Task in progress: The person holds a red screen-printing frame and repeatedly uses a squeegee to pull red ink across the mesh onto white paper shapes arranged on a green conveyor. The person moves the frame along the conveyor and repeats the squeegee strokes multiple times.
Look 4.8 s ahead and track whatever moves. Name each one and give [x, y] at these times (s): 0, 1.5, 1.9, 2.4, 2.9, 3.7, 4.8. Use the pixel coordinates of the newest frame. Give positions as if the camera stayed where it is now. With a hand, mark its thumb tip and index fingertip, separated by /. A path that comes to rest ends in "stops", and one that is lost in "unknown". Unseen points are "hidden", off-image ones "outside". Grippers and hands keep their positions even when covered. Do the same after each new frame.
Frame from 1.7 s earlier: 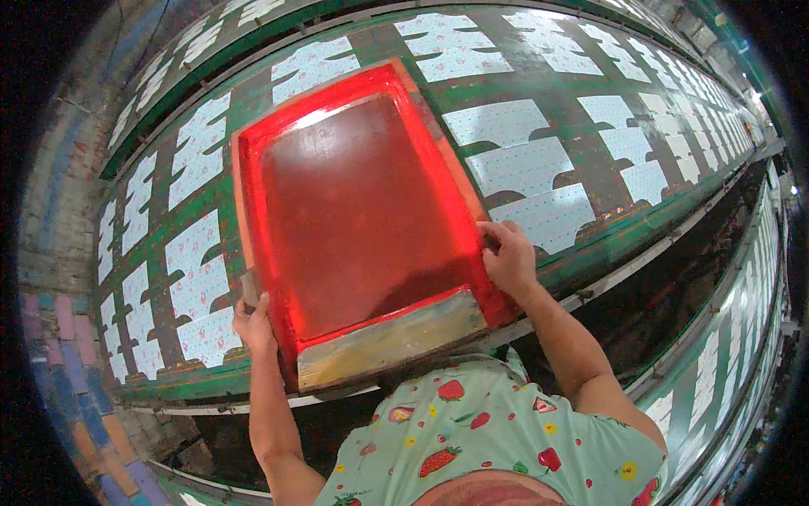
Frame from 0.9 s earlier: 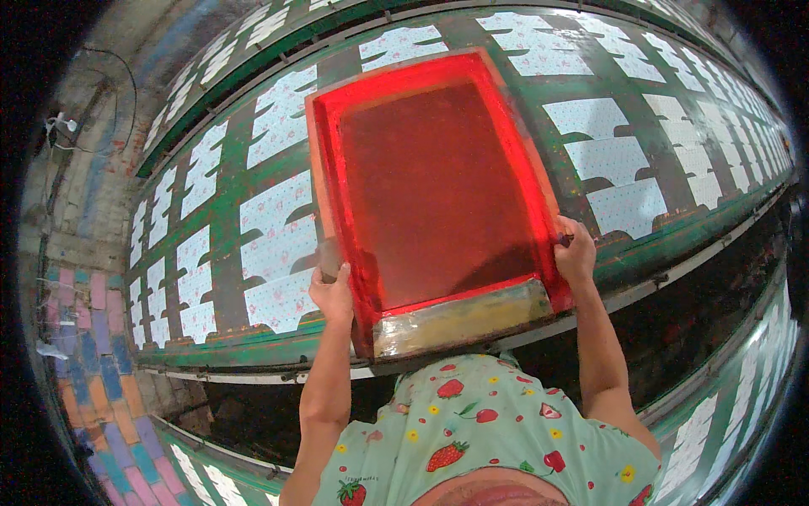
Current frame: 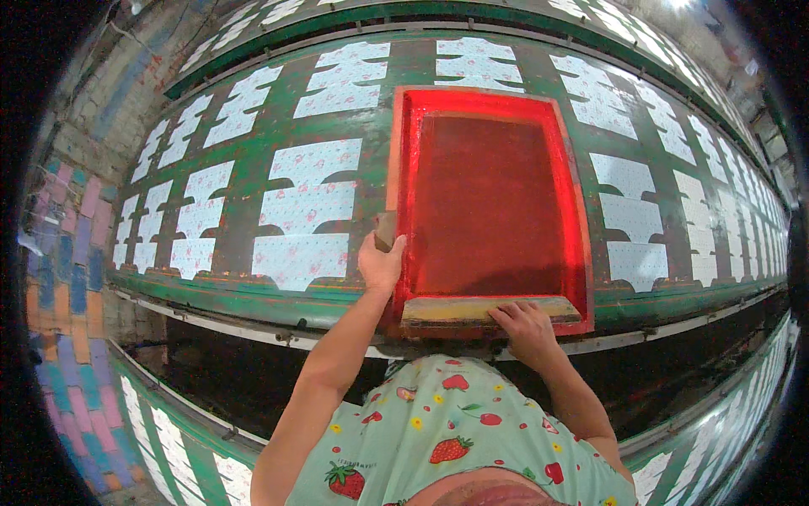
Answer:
wooden squeegee: [490, 310] [488, 94] [494, 103] [472, 254] [455, 391] [753, 405] [511, 310]
left hand: [400, 238]/[378, 232] [379, 244]/[367, 232] [379, 243]/[368, 232] [368, 223]/[354, 210] [263, 489]/[178, 496] unknown
right hand: [505, 332]/[492, 313] [494, 113]/[486, 108] [496, 139]/[489, 134] [509, 283]/[498, 267] [487, 341]/[492, 317] [613, 317]/[616, 304] [579, 282]/[587, 253]

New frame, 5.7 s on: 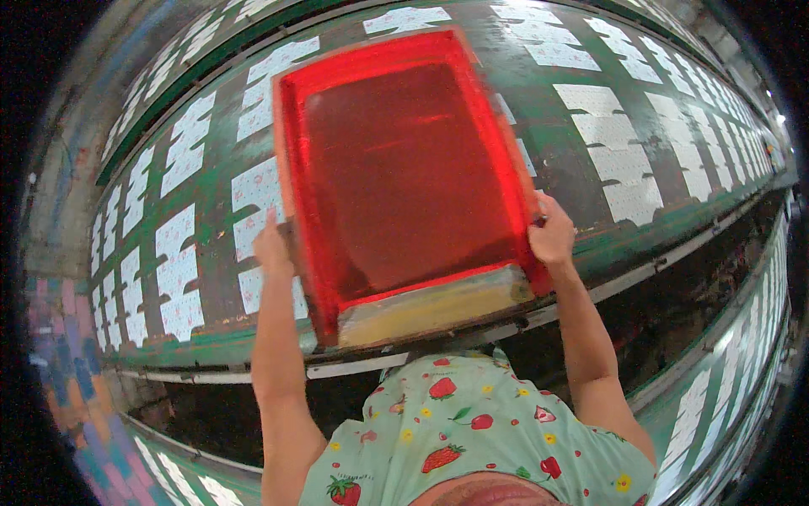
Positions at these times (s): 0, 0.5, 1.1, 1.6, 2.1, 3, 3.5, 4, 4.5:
red screen-printing frame: [407, 177] [465, 170] [466, 177] [468, 187] [464, 182] [465, 171] [464, 174] [468, 187] [475, 183]
wooden squeegee: [435, 309] [513, 297] [515, 296] [510, 288] [501, 287] [448, 81] [458, 103] [506, 246] [517, 299]
left hand: [270, 213]/[284, 227] [341, 205]/[352, 219] [357, 202]/[359, 224] [366, 196]/[364, 212] [369, 195]/[356, 201] [354, 215]/[349, 222] [356, 211]/[353, 219] [350, 199]/[352, 206] [385, 233]/[361, 232]
right hand: [537, 221]/[534, 191] [583, 218]/[583, 195] [541, 308]/[523, 293] [526, 290]/[508, 274] [521, 287]/[498, 272] [449, 85]/[435, 80] [457, 109]/[448, 106] [510, 245]/[499, 239] [506, 322]/[503, 284]

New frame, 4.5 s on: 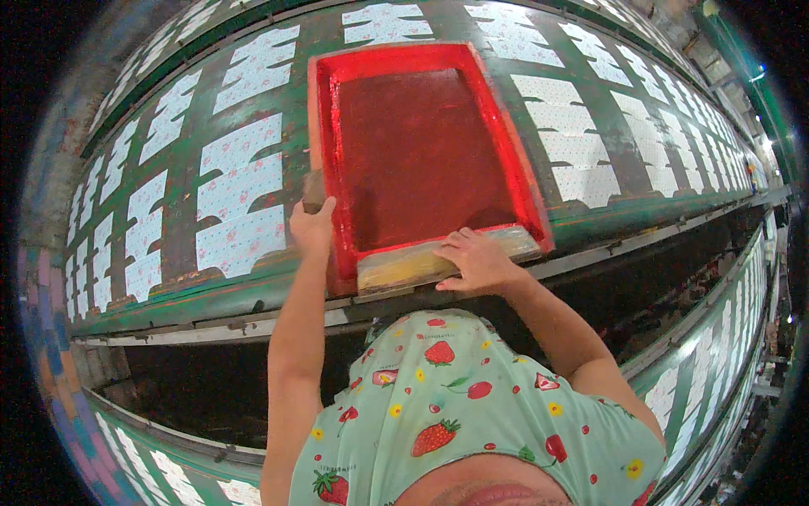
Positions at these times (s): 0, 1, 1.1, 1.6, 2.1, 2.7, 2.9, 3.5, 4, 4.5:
red screen-printing frame: [421, 158] [422, 153] [427, 150] [490, 134] [569, 137] [564, 143] [568, 140] [570, 142] [566, 138] [555, 139]
wooden squeegee: [449, 259] [444, 263] [447, 262] [518, 236] [592, 230] [602, 229] [604, 223] [606, 223] [560, 119] [532, 62]
left hand: [331, 199]/[310, 199] [315, 211]/[304, 217] [313, 212]/[305, 215] [381, 179]/[366, 178] [499, 174]/[486, 174] [512, 179]/[495, 180] [514, 177]/[495, 180] [509, 170]/[490, 168] [506, 177]/[493, 175] [501, 181]/[493, 193]
right hand: [441, 287]/[440, 250] [529, 212]/[528, 186] [533, 210]/[530, 188] [580, 188]/[578, 178] [631, 196]/[629, 185] [622, 234]/[621, 217] [614, 234]/[606, 222] [613, 229]/[604, 216] [565, 121]/[553, 114] [536, 61]/[526, 54]

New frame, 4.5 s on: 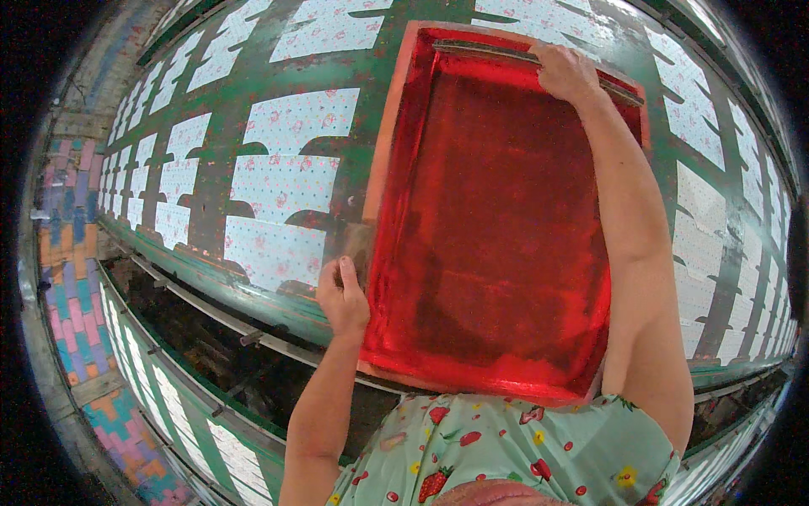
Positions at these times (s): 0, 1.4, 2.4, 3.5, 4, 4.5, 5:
red screen-printing frame: [508, 209] [509, 244] [687, 278] [694, 291] [688, 300] [684, 281] [682, 270]
wooden squeegee: [541, 66] [478, 363] [641, 385] [664, 374] [660, 378] [698, 253] [702, 154]
left hand: [344, 258]/[346, 263] [379, 245]/[357, 233] [599, 303]/[585, 299] [628, 304]/[602, 286] [622, 307]/[606, 283] [612, 316]/[599, 294] [612, 322]/[595, 301]
right hand: [545, 66]/[532, 51] [574, 355]/[593, 339] [695, 360]/[707, 345] [667, 383]/[664, 369] [662, 383]/[664, 368] [699, 258]/[695, 244] [704, 161]/[698, 147]

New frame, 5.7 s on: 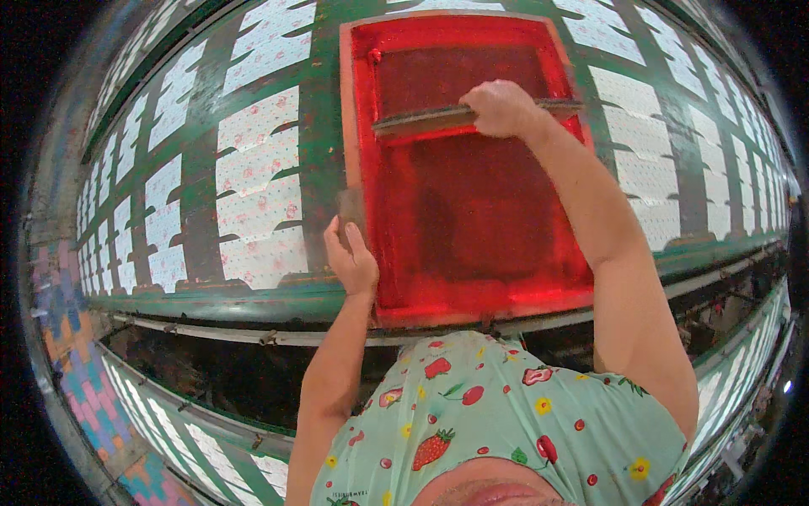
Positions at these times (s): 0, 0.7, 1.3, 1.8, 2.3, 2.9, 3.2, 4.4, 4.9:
red screen-printing frame: [468, 164] [474, 172] [464, 159] [469, 159] [478, 165] [547, 152] [615, 160] [638, 169] [651, 186]
wooden squeegee: [480, 116] [495, 297] [666, 376] [666, 376] [516, 309] [616, 302] [668, 286] [680, 272] [665, 280]
left hand: [349, 225]/[337, 216] [366, 212]/[341, 203] [340, 205]/[322, 204] [347, 208]/[326, 215] [359, 219]/[342, 224] [402, 198]/[388, 203] [515, 195]/[496, 199] [575, 196]/[552, 195] [586, 200]/[564, 182]
right hand: [484, 117]/[471, 111] [487, 308]/[486, 290] [610, 490]/[606, 497] [654, 264]/[662, 245] [588, 242]/[600, 211] [637, 230]/[642, 204] [673, 233]/[679, 211] [661, 274]/[655, 261] [661, 281]/[653, 267]

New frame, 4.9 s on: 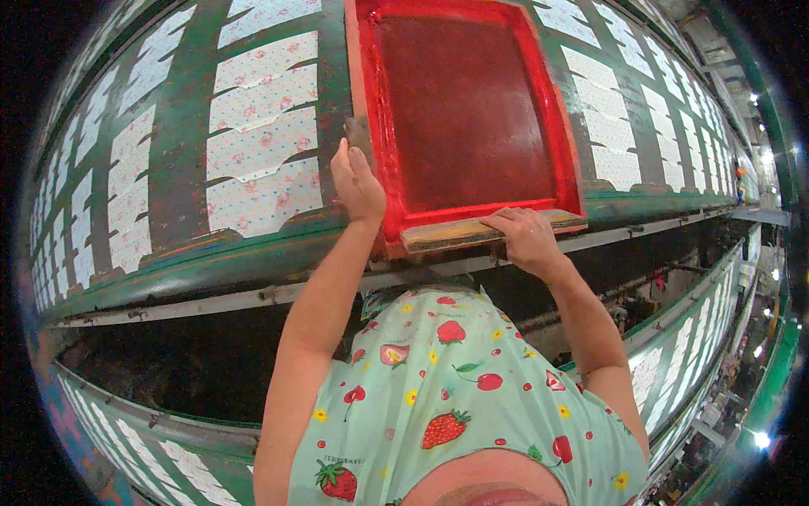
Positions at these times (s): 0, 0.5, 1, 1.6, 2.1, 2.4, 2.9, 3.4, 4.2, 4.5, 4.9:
red screen-printing frame: [461, 120] [462, 109] [458, 101] [457, 100] [458, 113] [462, 115] [465, 114] [451, 111] [471, 113] [478, 107] [537, 99]
wooden squeegee: [494, 229] [486, 152] [461, 33] [456, 9] [480, 99] [498, 188] [498, 229] [509, 225] [500, 226] [507, 225] [571, 206]
left hand: [354, 149]/[342, 138] [352, 155]/[341, 144] [349, 166]/[334, 155] [354, 165]/[333, 158] [348, 156]/[334, 150] [350, 148]/[337, 142] [347, 144]/[330, 138] [348, 145]/[326, 151] [347, 158]/[332, 165] [344, 156]/[332, 163] [412, 127]/[396, 132]
right hand: [504, 235]/[486, 218] [491, 163]/[472, 145] [455, 40]/[445, 34] [454, 12]/[442, 6] [483, 104]/[470, 99] [496, 191]/[484, 183] [477, 257]/[481, 222] [573, 227]/[580, 213] [559, 178]/[565, 153] [570, 175]/[570, 154] [611, 162]/[611, 143]

